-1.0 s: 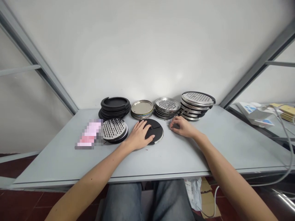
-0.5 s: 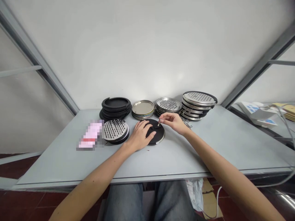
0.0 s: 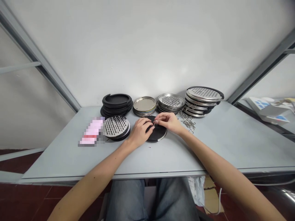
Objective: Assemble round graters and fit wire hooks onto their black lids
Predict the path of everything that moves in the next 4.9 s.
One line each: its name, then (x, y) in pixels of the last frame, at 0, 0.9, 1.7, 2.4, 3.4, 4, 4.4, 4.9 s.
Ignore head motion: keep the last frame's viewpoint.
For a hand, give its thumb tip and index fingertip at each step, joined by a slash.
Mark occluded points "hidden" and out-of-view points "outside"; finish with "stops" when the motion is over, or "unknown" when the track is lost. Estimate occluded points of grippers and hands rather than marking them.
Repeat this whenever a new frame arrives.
small metal wire hook: (154, 123) (154, 124) (154, 124) (154, 124) (153, 125) (148, 120) (152, 122) (151, 121)
small metal wire hook: hidden (182, 117) (181, 118) (171, 116) (163, 121) (150, 120) (153, 121) (152, 120)
left hand: (153, 127)/(154, 126) (150, 127)/(152, 127) (149, 126)/(152, 127) (149, 125)/(152, 126) (149, 125)/(151, 126) (146, 120)/(148, 122) (152, 124)/(153, 126) (149, 124)/(151, 125)
right hand: (156, 123)/(155, 120) (181, 118)/(181, 115) (180, 120)/(180, 120) (172, 114)/(171, 117) (164, 121)/(163, 119) (152, 120)/(150, 120) stops

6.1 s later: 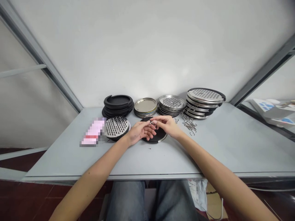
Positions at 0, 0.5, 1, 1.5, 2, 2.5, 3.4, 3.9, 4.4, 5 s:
left hand: (151, 121)/(154, 129) (152, 127)/(150, 130) (151, 126)/(152, 130) (151, 126)/(154, 130) (152, 128)/(150, 131) (154, 127)/(150, 132) (153, 128)/(151, 122) (150, 126)/(151, 125) (151, 126)/(148, 130) (150, 128)/(148, 130)
right hand: (154, 122)/(150, 121) (152, 124)/(150, 123) (152, 124)/(150, 123) (153, 123)/(150, 123) (153, 125)/(149, 125) (155, 124)/(150, 126) (155, 121)/(153, 123) (154, 122)/(152, 124) (153, 123)/(151, 125) (154, 124)/(153, 128)

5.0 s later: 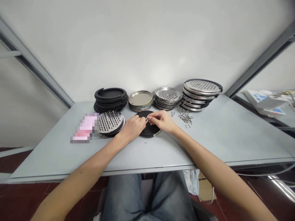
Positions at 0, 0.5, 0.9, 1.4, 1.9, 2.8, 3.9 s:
small metal wire hook: (147, 119) (148, 118) (149, 113) (149, 115) (149, 115) (147, 112) (149, 116)
left hand: (145, 122)/(142, 124) (145, 120)/(141, 122) (143, 116)/(139, 118) (142, 116)/(139, 118) (142, 116)/(138, 119) (144, 115)/(140, 115) (147, 118)/(144, 121)
right hand: (148, 118)/(147, 122) (149, 116)/(148, 121) (149, 113)/(148, 116) (149, 114)/(149, 118) (149, 114)/(148, 117) (149, 114)/(151, 117) (152, 115)/(158, 121)

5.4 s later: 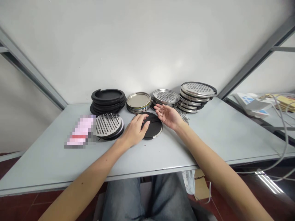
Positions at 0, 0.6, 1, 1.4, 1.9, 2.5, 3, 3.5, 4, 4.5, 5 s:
round black grater lid: (148, 126) (148, 126) (148, 126) (148, 126) (147, 129) (147, 130) (147, 130) (149, 129) (150, 132) (151, 128) (152, 129)
small metal wire hook: (162, 112) (167, 105) (163, 113) (161, 113) (155, 114) (157, 114) (158, 109) (159, 111) (154, 118) (153, 112) (147, 114)
left hand: (148, 122)/(150, 117) (150, 130)/(149, 121) (152, 133)/(149, 121) (152, 132)/(149, 121) (148, 126)/(144, 126) (153, 138)/(151, 124) (153, 140)/(152, 124) (157, 143)/(151, 121) (146, 131)/(148, 123) (157, 140)/(148, 121) (150, 129)/(149, 124)
right hand: (161, 105)/(158, 104) (167, 102)/(163, 98) (164, 107)/(160, 108) (160, 112)/(157, 111) (158, 111)/(154, 112) (157, 115)/(156, 113) (160, 110)/(155, 108) (159, 110)/(156, 109) (155, 116)/(152, 113) (156, 112)/(152, 111) (150, 115)/(145, 114)

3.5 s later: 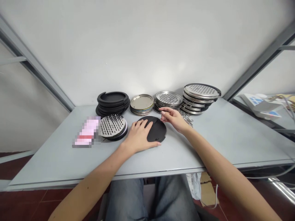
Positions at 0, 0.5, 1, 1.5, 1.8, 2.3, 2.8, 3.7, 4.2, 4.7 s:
small metal wire hook: (162, 113) (157, 120) (156, 114) (150, 115) (151, 117) (150, 117) stops
left hand: (160, 145)/(154, 122) (149, 132)/(151, 125) (160, 141)/(151, 123) (153, 131)/(152, 125) (150, 130)/(151, 126) (145, 123)/(146, 123) (145, 122)/(147, 115) (146, 123)/(149, 116) (145, 123)/(148, 116) (148, 124)/(148, 117)
right hand: (161, 112)/(159, 111) (158, 118)/(155, 115) (159, 114)/(155, 113) (153, 116)/(148, 116) (153, 117)/(148, 117) (153, 118)/(149, 118) (152, 118)/(148, 116) (152, 119)/(149, 118) stops

